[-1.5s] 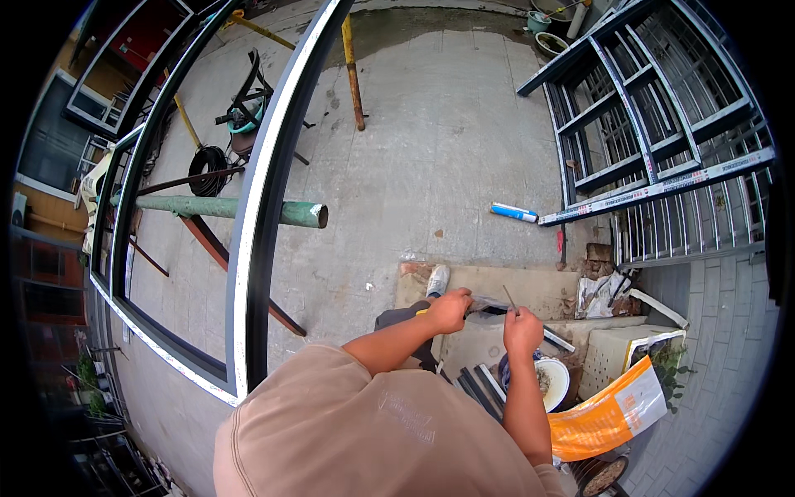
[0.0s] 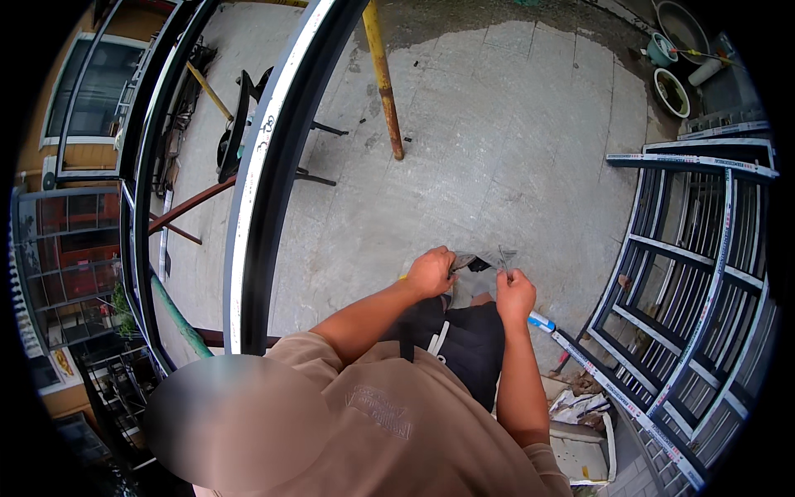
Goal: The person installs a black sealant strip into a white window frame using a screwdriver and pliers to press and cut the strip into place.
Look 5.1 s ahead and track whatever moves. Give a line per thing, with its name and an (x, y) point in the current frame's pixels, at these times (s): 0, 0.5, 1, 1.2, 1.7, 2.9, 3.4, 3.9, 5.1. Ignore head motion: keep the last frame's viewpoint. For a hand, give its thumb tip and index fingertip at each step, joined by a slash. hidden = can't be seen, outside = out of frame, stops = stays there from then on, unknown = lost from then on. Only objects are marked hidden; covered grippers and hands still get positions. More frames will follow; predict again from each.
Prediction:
yellow-handled pliers: (435, 271) (447, 239) (433, 210) (426, 206) (368, 185) (338, 165) (333, 167) (336, 157) (328, 132)
thin metal screwdriver: (506, 263) (483, 241) (474, 200) (464, 190) (391, 158) (436, 149) (432, 150) (427, 168) (369, 89)
clear plastic bag of black clips: (479, 263) (472, 249) (455, 220) (451, 212) (393, 196) (356, 174) (354, 172) (359, 168) (358, 142)
left hand: (453, 279)/(449, 267) (446, 247)/(442, 238) (431, 217)/(428, 210) (426, 211)/(423, 206) (368, 187)/(365, 185) (340, 167)/(337, 167) (338, 167)/(335, 168) (339, 158)/(337, 159) (331, 132)/(329, 133)
right hand: (500, 270)/(505, 281) (483, 247)/(491, 257) (471, 209)/(481, 217) (463, 197)/(472, 202) (385, 163)/(393, 167) (432, 152)/(439, 153) (432, 154)/(437, 152) (430, 167)/(433, 169) (378, 84)/(377, 82)

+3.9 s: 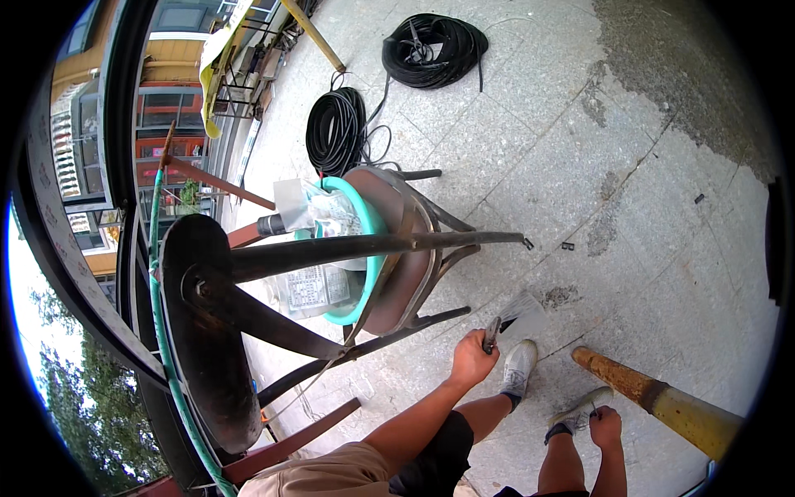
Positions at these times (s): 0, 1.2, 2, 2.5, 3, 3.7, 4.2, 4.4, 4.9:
yellow-handled pliers: (489, 338) (499, 328) (530, 193) (520, 189) (516, 260) (517, 248) (568, 224) (567, 211) (526, 152)
thin metal screwdriver: (594, 408) (641, 346) (690, 213) (694, 204) (665, 190) (608, 169) (589, 164) (588, 161) (565, 159)
clear plastic bag of black clips: (515, 317) (540, 297) (554, 186) (538, 182) (568, 188) (566, 185) (556, 177) stops
small black plastic clip: (568, 246) (568, 246) (568, 246) (568, 246) (565, 244) (604, 183) (585, 173) hidden hidden
small black plastic clip: (528, 244) (528, 244) (528, 244) (528, 244) (528, 244) (527, 235) (581, 197) (580, 185) (546, 133)
left hand: (494, 348)/(488, 346) (506, 336)/(501, 335) (546, 196)/(540, 196) (531, 196)/(525, 193) (530, 264)/(516, 269) (532, 240)/(522, 257) (585, 221)/(577, 229) (584, 210)/(574, 215) (545, 150)/(536, 155)
right hand: (595, 417)/(597, 415) (662, 357)/(665, 357) (682, 228)/(690, 218) (683, 217)/(689, 218) (562, 264)/(564, 252) (593, 185)/(602, 187) (570, 183)/(581, 172) (570, 174)/(576, 167) (572, 169)/(572, 162)

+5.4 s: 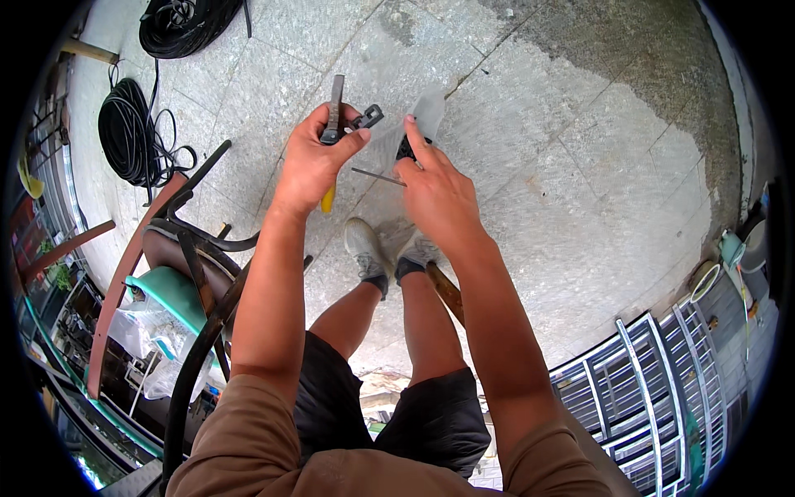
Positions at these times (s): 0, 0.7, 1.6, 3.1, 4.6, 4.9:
yellow-handled pliers: (333, 124) (414, 204) (408, 205) outside (255, 462) (265, 466)
thin metal screwdriver: (379, 176) (418, 246) (419, 291) (114, 422) (93, 224) (112, 223)
clear plastic bag of black clips: (420, 128) (435, 159) (436, 210) (222, 371) (190, 146) (205, 158)
small black plastic clip: (369, 117) (447, 257) hidden hidden hidden hidden
left hand: (366, 135)/(354, 126) (426, 242)/(427, 215) (412, 245)/(383, 217) outside (236, 461)/(236, 447) (235, 464)/(238, 448)
right hand: (411, 181)/(410, 181) (448, 249)/(437, 239) (452, 295)/(437, 287) (138, 466)/(122, 440) (99, 236)/(93, 210) (121, 231)/(123, 216)

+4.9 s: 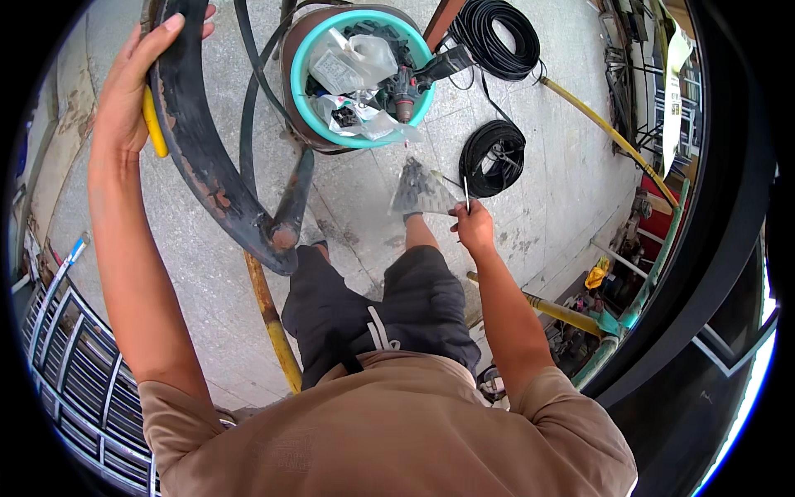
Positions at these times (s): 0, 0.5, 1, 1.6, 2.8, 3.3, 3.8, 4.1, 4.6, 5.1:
yellow-handled pliers: (152, 106) (244, 273) (345, 229) (426, 201) (480, 148) (485, 102) (468, 117) (473, 131) (478, 162) (480, 158)
thin metal screwdriver: (467, 195) (472, 175) (464, 183) (468, 162) (510, 141) (518, 126) (524, 97) (525, 104) (515, 138) (524, 136)
clear plastic bag of black clips: (422, 190) (446, 169) (454, 166) (469, 146) (500, 122) (500, 93) (498, 93) (494, 95) (496, 137) (498, 123)
left hand: (181, 27)/(188, 12) (227, 233)/(233, 230) (345, 207)/(344, 214) (441, 187)/(431, 198) (497, 128)/(483, 133) (512, 106)/(482, 104) (480, 107)/(467, 106) (481, 120)/(467, 118) (483, 150)/(470, 148) (483, 146)/(472, 145)
right hand: (458, 205)/(458, 212) (468, 180)/(469, 184) (469, 185)/(470, 181) (472, 166)/(472, 161) (516, 142)/(514, 137) (521, 127)/(522, 120) (523, 103)/(522, 96) (525, 110)/(525, 104) (524, 144)/(521, 137) (528, 140)/(525, 132)

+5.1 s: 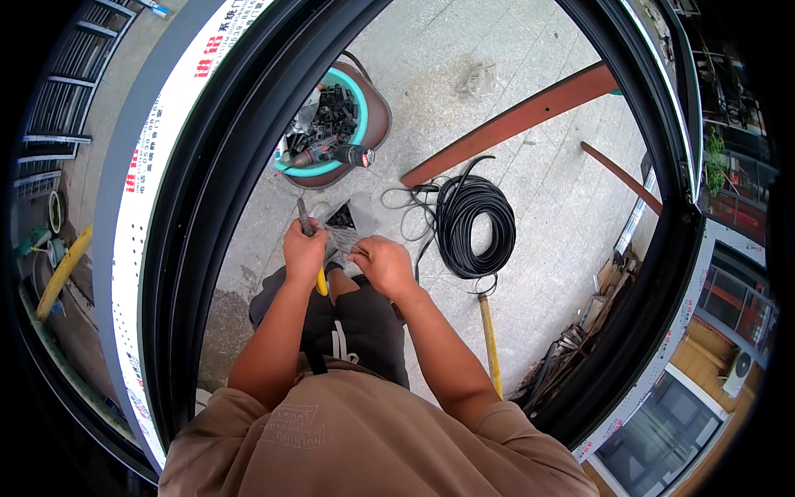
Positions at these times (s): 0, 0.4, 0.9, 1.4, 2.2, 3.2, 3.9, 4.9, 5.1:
yellow-handled pliers: (309, 236) (299, 234) (267, 255) (274, 256) (268, 258) (283, 213) (296, 210) (310, 233) (305, 232)
thin metal screwdriver: (352, 252) (351, 216) (327, 107) hidden hidden hidden hidden hidden hidden
clear plastic bag of black clips: (344, 226) (332, 224) (307, 228) (315, 226) (309, 226) (316, 155) (330, 157) hidden hidden
handful of black plastic clips: hidden hidden hidden hidden hidden hidden (359, 125) (326, 173) (319, 173)
left hand: (320, 231)/(315, 224) (312, 232)/(308, 223) (282, 250)/(277, 237) (289, 252)/(283, 239) (284, 253)/(275, 240) (276, 171)/(265, 160) (295, 153)/(285, 142) (302, 180)/(295, 166) (294, 181)/(286, 167)
right hand: (351, 258)/(357, 253) (351, 227)/(358, 224) (328, 119)/(334, 105) (334, 131)/(332, 134) (323, 127)/(319, 92) (317, 112)/(314, 96) (354, 105)/(343, 94) (314, 159)/(308, 159) (308, 159)/(303, 158)

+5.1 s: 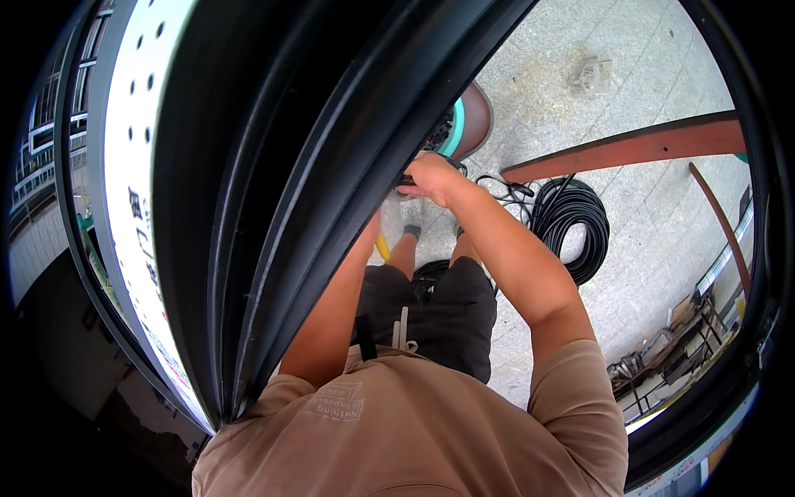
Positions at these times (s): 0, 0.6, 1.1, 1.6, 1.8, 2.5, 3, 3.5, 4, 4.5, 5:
yellow-handled pliers: (381, 246) (354, 188) (351, 220) (355, 229) (354, 227) (360, 234) stops
clear plastic bag of black clips: hidden (391, 153) (392, 161) (392, 154) (406, 152) hidden hidden hidden hidden (398, 204) (389, 166)
handful of black plastic clips: hidden hidden hidden hidden hidden hidden hidden (383, 207) (399, 215) (413, 196) (383, 210)
left hand: (375, 191)/(368, 175) (369, 175)/(360, 161) (349, 184)/(339, 168) (346, 181)/(334, 162) (343, 176)/(330, 159) (345, 165)/(335, 160) (340, 125)/(326, 134) (367, 153)/(341, 151) (364, 180)/(350, 173) (388, 204)/(370, 174) (372, 185)/(354, 176)
right hand: (393, 167)/(389, 162) (384, 175)/(392, 171) (431, 136)/(430, 132) (431, 123)/(417, 104) (428, 121)/(422, 110) (421, 110)/(418, 89) (390, 131)/(376, 107) (398, 202)/(373, 198) (412, 215)/(391, 202) (420, 211)/(407, 186) (397, 226)/(375, 200)

